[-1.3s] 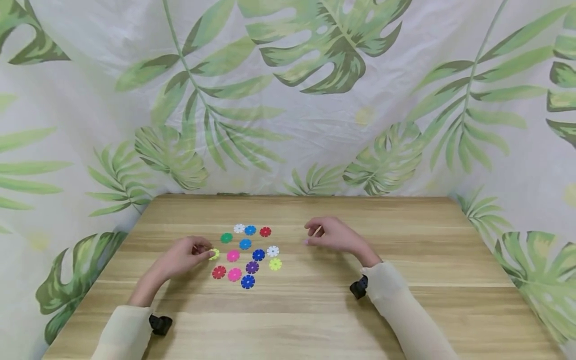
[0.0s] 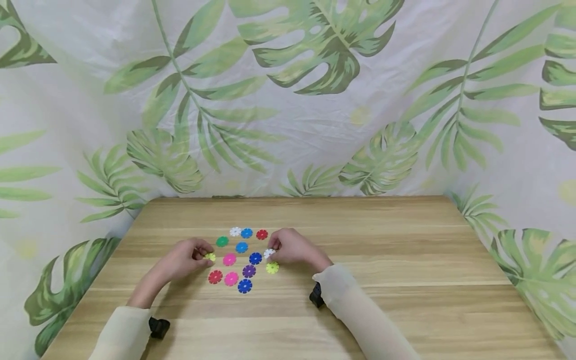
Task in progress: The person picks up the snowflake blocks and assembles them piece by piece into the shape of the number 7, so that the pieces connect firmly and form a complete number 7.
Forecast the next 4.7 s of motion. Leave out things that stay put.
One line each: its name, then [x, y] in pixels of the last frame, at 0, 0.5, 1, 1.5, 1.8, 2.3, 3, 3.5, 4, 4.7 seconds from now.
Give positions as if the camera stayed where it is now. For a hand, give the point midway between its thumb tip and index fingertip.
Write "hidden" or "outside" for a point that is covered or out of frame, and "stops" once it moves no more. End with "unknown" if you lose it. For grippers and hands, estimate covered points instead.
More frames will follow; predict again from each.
yellow snowflake block: [210, 258] [210, 258] [209, 258] [226, 248] [253, 249] [273, 252] [280, 253] [280, 255] [281, 257] [281, 261]
white snowflake block: [269, 254] [269, 255] [271, 251] [271, 247] [273, 250] [286, 252] [291, 252] [291, 252] [292, 254] [291, 258]
left hand: [205, 257] [204, 258] [202, 261] [219, 252] [242, 248] [260, 251] [268, 250] [267, 252] [270, 256] [270, 258]
right hand: [260, 254] [260, 256] [262, 253] [264, 245] [264, 248] [277, 251] [282, 251] [281, 252] [282, 254] [281, 259]

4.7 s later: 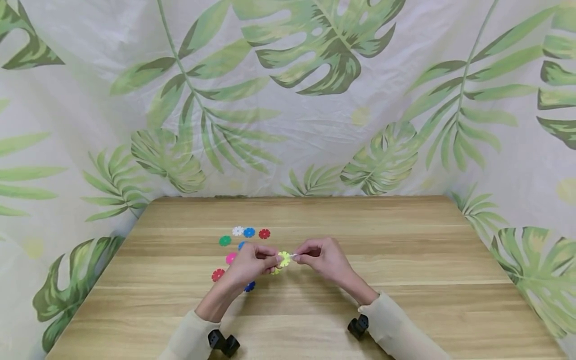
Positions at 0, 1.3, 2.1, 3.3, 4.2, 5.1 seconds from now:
yellow snowflake block: [284, 259] [287, 253] [289, 254] [289, 254] [293, 250] [290, 254]
white snowflake block: [293, 256] [298, 250] [300, 251] [301, 251] [303, 248] [300, 253]
red snowflake block: [218, 275] [218, 275] [220, 274] [252, 267] [280, 251] [281, 255]
left hand: [272, 257] [220, 266] [212, 276] [240, 262] [268, 250] [269, 254]
right hand: [283, 257] [288, 251] [289, 252] [289, 252] [293, 247] [290, 253]

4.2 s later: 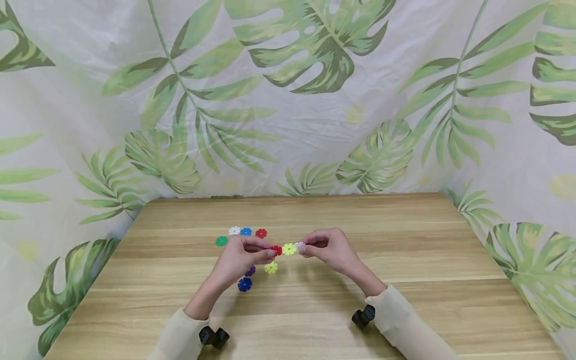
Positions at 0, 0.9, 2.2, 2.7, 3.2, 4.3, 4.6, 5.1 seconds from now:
yellow snowflake block: [289, 249] [286, 254] [295, 247] [303, 241] [305, 238] [306, 237] stops
white snowflake block: [300, 247] [296, 252] [304, 238] [311, 235] [313, 233] [314, 231] stops
red snowflake block: [276, 250] [277, 255] [288, 250] [294, 246] [296, 243] [296, 241] stops
green snowflake block: [221, 241] [221, 241] [221, 241] [223, 240] [224, 239] [224, 240] [240, 237] [278, 250]
left hand: [264, 249] [266, 254] [276, 250] [223, 235] [214, 237] [213, 239] [229, 240] [265, 249]
right hand: [289, 246] [286, 252] [281, 255] [287, 249] [289, 245] [289, 243] stops

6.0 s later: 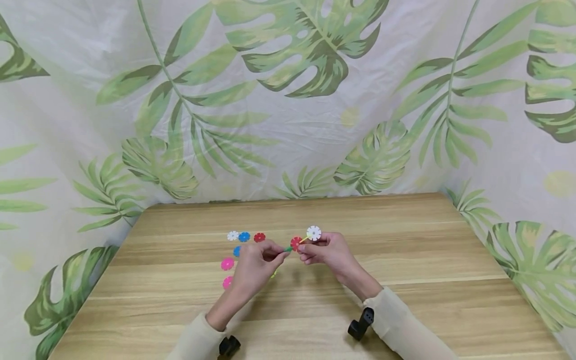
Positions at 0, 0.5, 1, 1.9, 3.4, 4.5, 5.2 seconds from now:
pink snowflake block: [227, 264] [227, 264] [227, 264] [227, 264] [227, 262] [284, 255] [286, 256]
left hand: [277, 253] [279, 257] [282, 250] [225, 256] [219, 264] [273, 253] [274, 252]

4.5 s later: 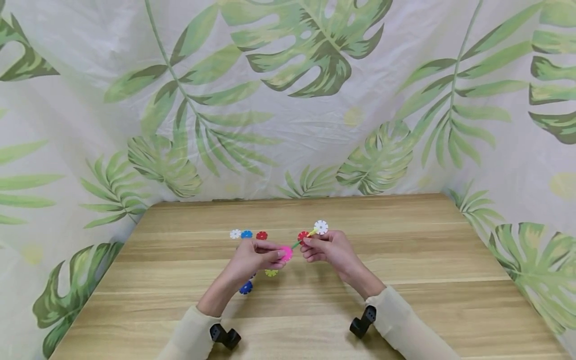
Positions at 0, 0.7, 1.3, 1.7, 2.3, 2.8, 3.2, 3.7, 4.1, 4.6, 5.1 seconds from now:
yellow snowflake block: [311, 234] [311, 235] [311, 235] [311, 236] [311, 235] [309, 237] [305, 234] [290, 219] stops
white snowflake block: [320, 227] [320, 229] [320, 228] [320, 229] [320, 228] [318, 230] [309, 225] [287, 211] [283, 209] [283, 210] [287, 212]
red snowflake block: [303, 237] [303, 238] [303, 239] [303, 240] [303, 239] [302, 241] [300, 242] [293, 228] stops
pink snowflake block: [286, 253] [288, 254] [290, 256] [291, 258] [293, 258] [291, 259] [295, 264] [298, 247] [299, 246] stops
left hand: [275, 251] [276, 250] [278, 252] [279, 253] [279, 253] [279, 255] [281, 259] [283, 247] [252, 257] [225, 279] [221, 281]
right hand: [292, 241] [291, 243] [291, 244] [291, 245] [292, 245] [291, 247] [288, 246] [286, 251] [287, 249] stops

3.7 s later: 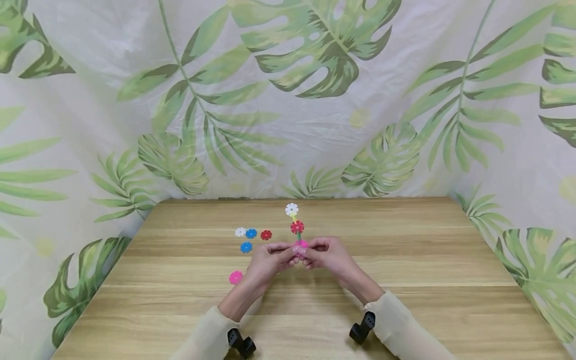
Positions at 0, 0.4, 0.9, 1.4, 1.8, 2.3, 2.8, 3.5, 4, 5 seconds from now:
pink snowflake block: [236, 277] [236, 277] [236, 277] [233, 277] [233, 278] [254, 269] [283, 254] [294, 255] [298, 256] [302, 250]
left hand: [287, 246] [256, 254] [229, 276] [226, 278] [226, 279] [243, 266] [270, 254] [283, 255] [288, 255] [283, 255]

